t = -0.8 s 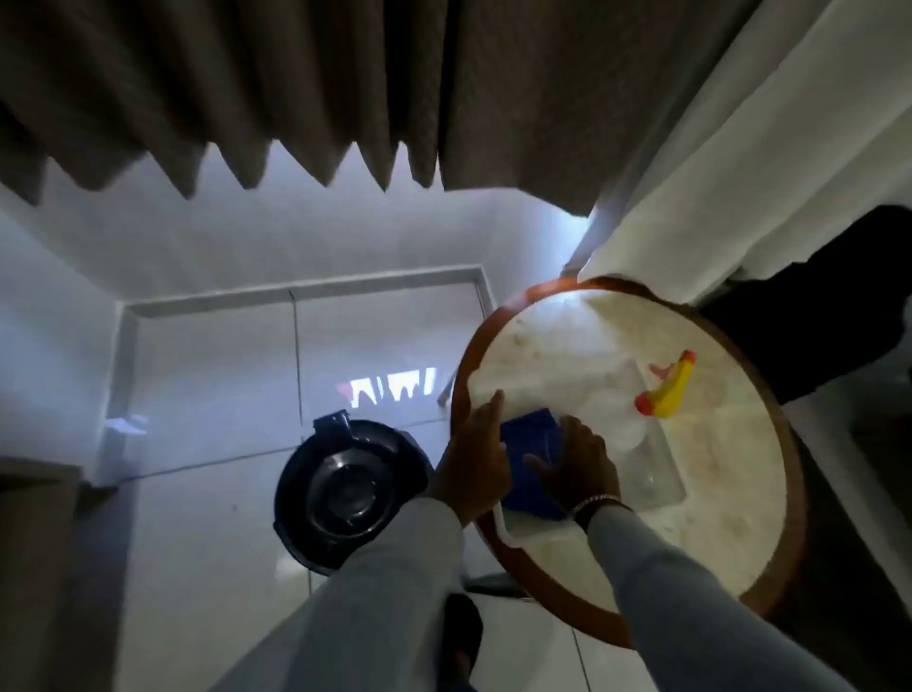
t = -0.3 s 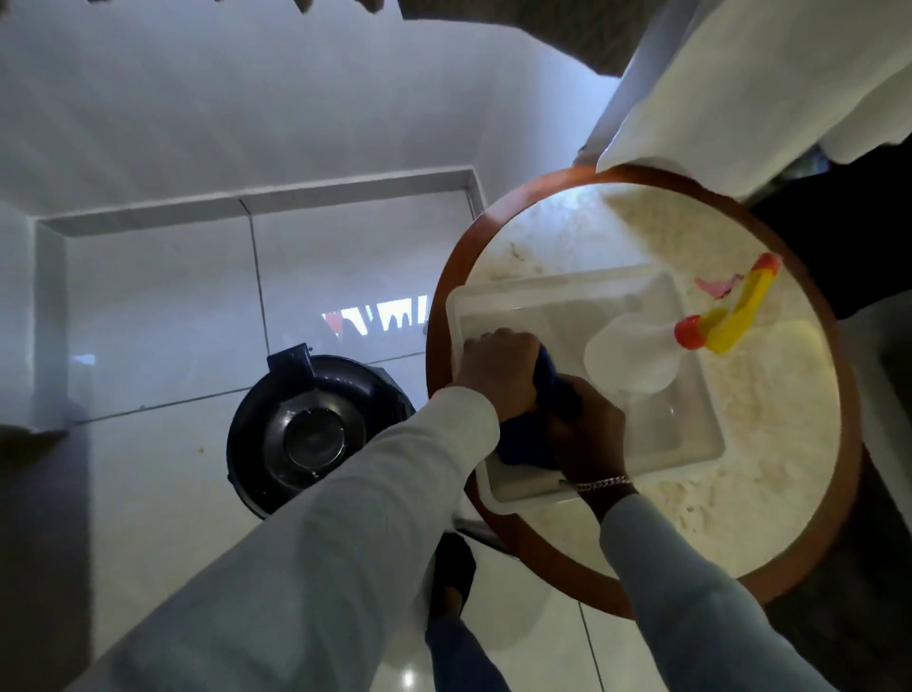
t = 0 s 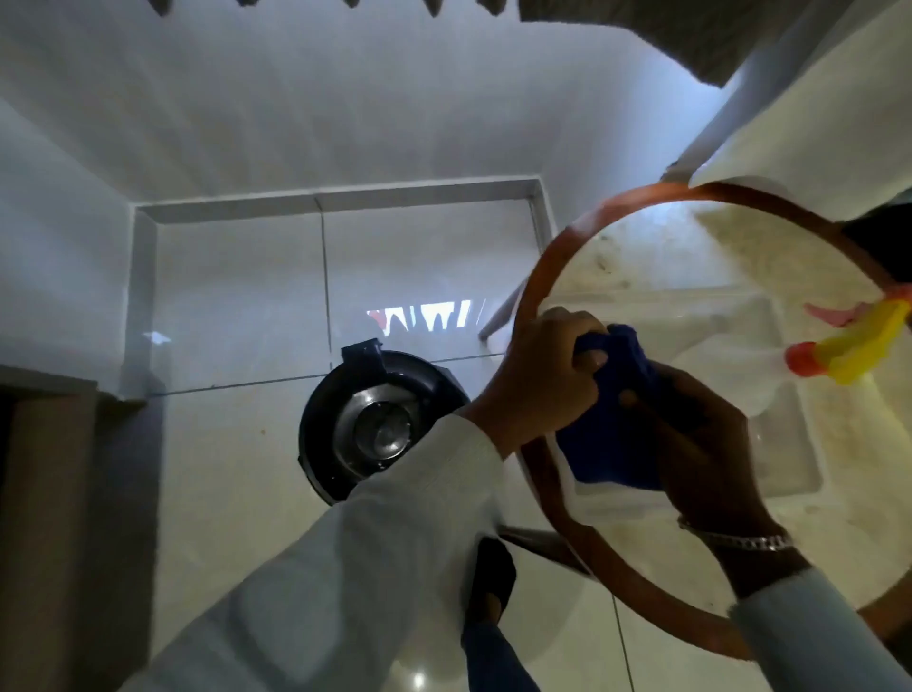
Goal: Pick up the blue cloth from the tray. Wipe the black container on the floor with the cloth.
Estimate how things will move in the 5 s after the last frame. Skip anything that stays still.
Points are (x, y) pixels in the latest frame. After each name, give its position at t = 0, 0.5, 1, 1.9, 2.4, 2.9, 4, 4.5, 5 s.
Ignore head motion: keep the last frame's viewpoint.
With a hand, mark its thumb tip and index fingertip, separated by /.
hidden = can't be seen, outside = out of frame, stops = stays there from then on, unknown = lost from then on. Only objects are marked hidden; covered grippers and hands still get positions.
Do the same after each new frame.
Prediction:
blue cloth: (613, 411) (406, 405) (401, 405) (403, 453) (402, 442) (372, 447) (360, 458) (357, 427) (360, 437)
left hand: (592, 352)/(599, 343) (357, 442)/(321, 368) (363, 481)/(349, 384) (365, 475)/(350, 384) (365, 471)/(349, 383) (361, 464)/(345, 388) (377, 480)/(361, 446) (390, 425)/(346, 394) (369, 454)/(367, 411)
right hand: (629, 394)/(625, 361) (420, 394)/(426, 375) (372, 423)/(373, 388) (366, 476)/(379, 436) (365, 453)/(387, 418) (384, 423)/(399, 400) (421, 395)/(423, 372) stops

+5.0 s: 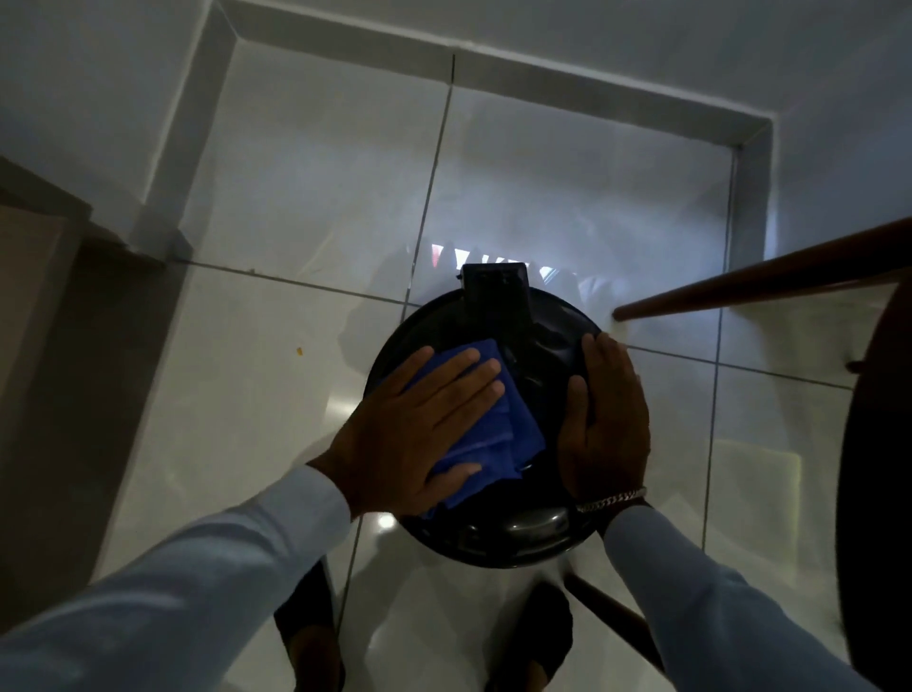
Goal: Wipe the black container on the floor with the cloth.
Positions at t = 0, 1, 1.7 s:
blue cloth: (467, 421) (507, 376) (477, 419)
left hand: (476, 455)/(489, 381) (548, 400)/(521, 337) (490, 467)/(516, 403)
right hand: (578, 380)/(595, 341) (592, 381)/(599, 343) (598, 381)/(607, 342)

